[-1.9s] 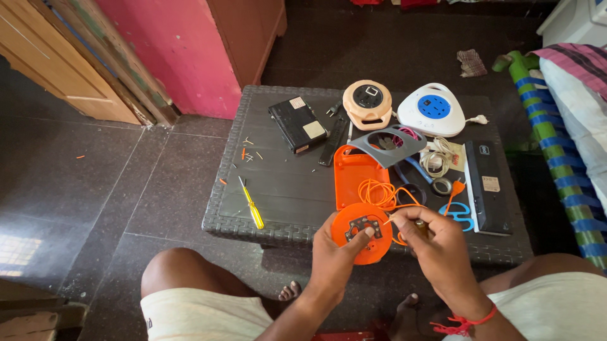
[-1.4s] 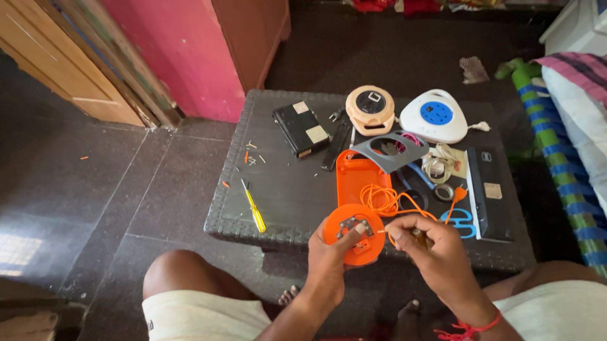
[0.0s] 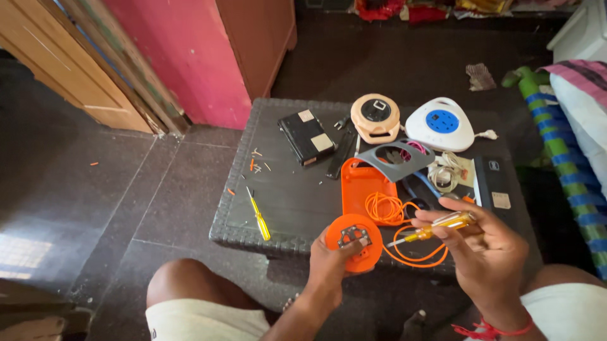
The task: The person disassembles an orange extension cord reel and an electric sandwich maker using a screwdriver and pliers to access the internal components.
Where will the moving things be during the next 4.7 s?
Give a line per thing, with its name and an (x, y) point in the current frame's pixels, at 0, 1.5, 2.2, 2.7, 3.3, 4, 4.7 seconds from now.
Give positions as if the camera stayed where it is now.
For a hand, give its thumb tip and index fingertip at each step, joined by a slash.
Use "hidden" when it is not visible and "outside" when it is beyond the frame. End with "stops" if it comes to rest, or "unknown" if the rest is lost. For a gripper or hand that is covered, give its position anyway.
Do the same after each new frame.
amber-handled screwdriver: (434, 228) (400, 236) (391, 241) (393, 244) (392, 247) (399, 243) (399, 243)
left hand: (364, 240)/(359, 227) (368, 243)/(359, 230) (366, 247)/(357, 236) (367, 246)/(359, 235) (371, 251)/(362, 234) stops
right hand: (440, 226)/(442, 201) (399, 239)/(404, 214) (399, 244)/(394, 215) (395, 248)/(394, 223) (407, 243)/(399, 227) (421, 238)/(412, 223) (418, 239)/(410, 222)

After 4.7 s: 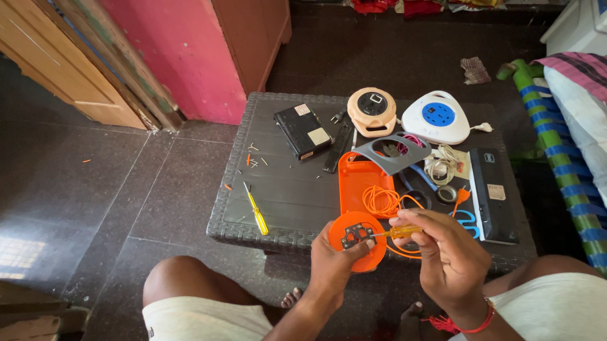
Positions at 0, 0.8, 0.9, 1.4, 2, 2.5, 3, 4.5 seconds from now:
right hand: (416, 228)/(407, 212) (403, 234)/(404, 214) (405, 233)/(401, 213) (400, 236)/(400, 215) (396, 236)/(392, 214) (404, 233)/(397, 210) (418, 233)/(427, 202) (404, 237)/(399, 215)

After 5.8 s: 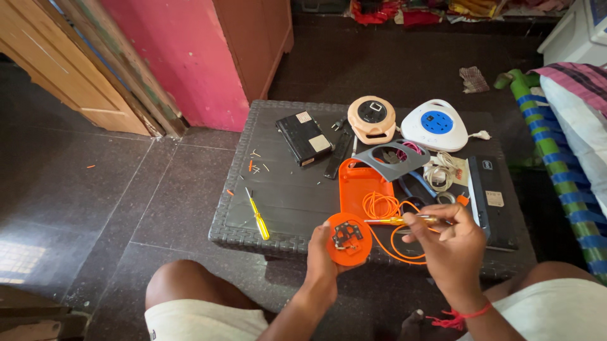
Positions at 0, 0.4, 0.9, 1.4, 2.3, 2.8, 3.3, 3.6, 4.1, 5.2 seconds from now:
round orange socket plate: (348, 239) (319, 225) (294, 210) (287, 199) stops
amber-handled screwdriver: (398, 221) (387, 219) (351, 244) (349, 237) (337, 195) stops
orange power cord with plug: (390, 211) (390, 211) (390, 211) (390, 211) (404, 213) (429, 212) (421, 210) (413, 215) (471, 230) (406, 184)
left hand: (326, 224)/(342, 223) (312, 223)/(312, 215) (301, 216)/(278, 199) (344, 232)/(347, 224) (329, 227)/(326, 207) (379, 248)/(378, 237) (372, 234)/(363, 239) (381, 226)/(391, 228) (397, 270)/(404, 273) (330, 223)/(340, 217)
right hand: (411, 218)/(424, 215) (408, 210)/(408, 219) (357, 252)/(353, 244) (352, 251)/(349, 236) (361, 238)/(353, 226) (366, 231)/(360, 226) (546, 192)/(542, 190) (476, 224)/(467, 230) (441, 207)/(413, 210) (421, 226)/(424, 201)

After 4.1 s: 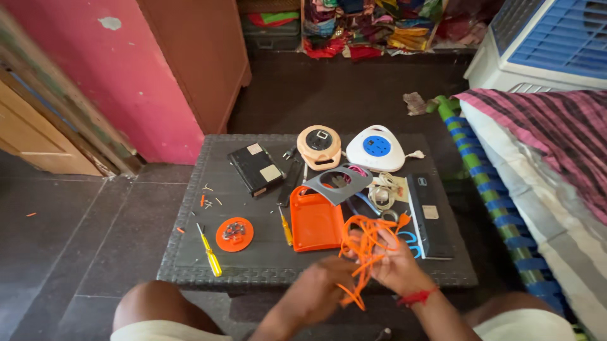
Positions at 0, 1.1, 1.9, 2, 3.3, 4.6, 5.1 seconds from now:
orange power cord with plug: (365, 249) (321, 214) (308, 215) (309, 213) (358, 249) (295, 250) (272, 239)
left hand: (339, 292)/(346, 294) (283, 253)/(290, 246) (287, 231)/(285, 226) (285, 229)/(283, 223) (315, 242)/(343, 246) (309, 238)/(320, 236) (288, 234)/(294, 228)
right hand: (381, 227)/(359, 233) (372, 246)/(374, 223) (407, 190)/(401, 182) (422, 187)/(417, 182) (375, 247)/(380, 254) (316, 273)/(310, 224) (358, 231)/(359, 212)

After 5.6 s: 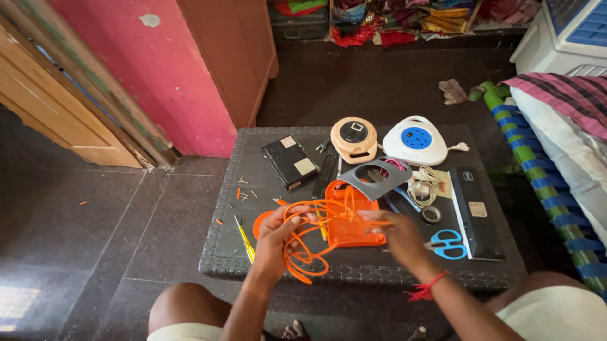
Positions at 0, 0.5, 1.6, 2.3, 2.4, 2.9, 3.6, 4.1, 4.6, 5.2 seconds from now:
orange power cord with plug: (313, 233) (328, 213) (339, 224) (344, 233) (344, 235) (342, 231) (348, 232) (348, 238) (358, 241) (361, 235)
left hand: (299, 219)/(308, 211) (298, 211)/(301, 204) (280, 222)/(282, 206) (312, 232)/(308, 208) (307, 228)/(304, 212) (301, 208)/(304, 207) (316, 243)/(318, 245) (347, 264)/(348, 276) (355, 251)/(354, 247) (367, 264)/(372, 249)
right hand: (380, 224)/(362, 217) (451, 179)/(415, 197) (430, 215)/(422, 199) (406, 220)/(399, 204) (399, 225)/(390, 211) (360, 232)/(360, 199) (390, 224)/(396, 242) (376, 233)/(353, 247) (395, 224)/(386, 253) (382, 240)/(385, 272)

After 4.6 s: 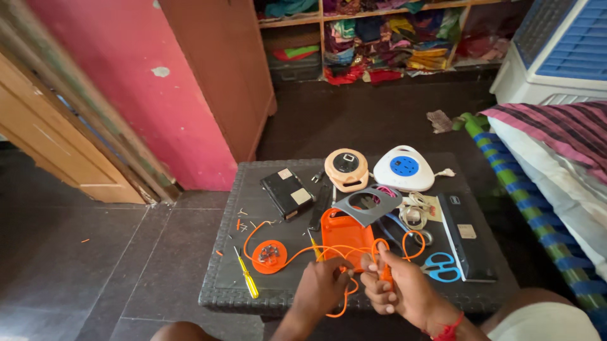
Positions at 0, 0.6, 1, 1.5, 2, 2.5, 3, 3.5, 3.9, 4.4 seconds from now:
orange power cord with plug: (351, 262) (353, 257) (350, 259) (352, 260) (349, 259) (352, 261) (352, 259) (352, 261) (348, 270) (359, 285)
left hand: (349, 273)/(348, 269) (361, 284)/(365, 270) (369, 286)/(369, 267) (370, 287)/(359, 280) (353, 267)/(352, 274) (341, 260)/(357, 280) (344, 257)/(347, 283) (356, 272)/(354, 304) (307, 247)/(323, 260) (302, 240)/(330, 249)
right hand: (383, 244)/(376, 273) (373, 261)/(378, 292) (366, 279)/(364, 259) (371, 289)/(361, 262) (365, 273)/(357, 272) (369, 268)/(366, 282) (363, 273)/(359, 279) (353, 290)/(356, 291) (339, 306)/(326, 297) (375, 266)/(381, 275)

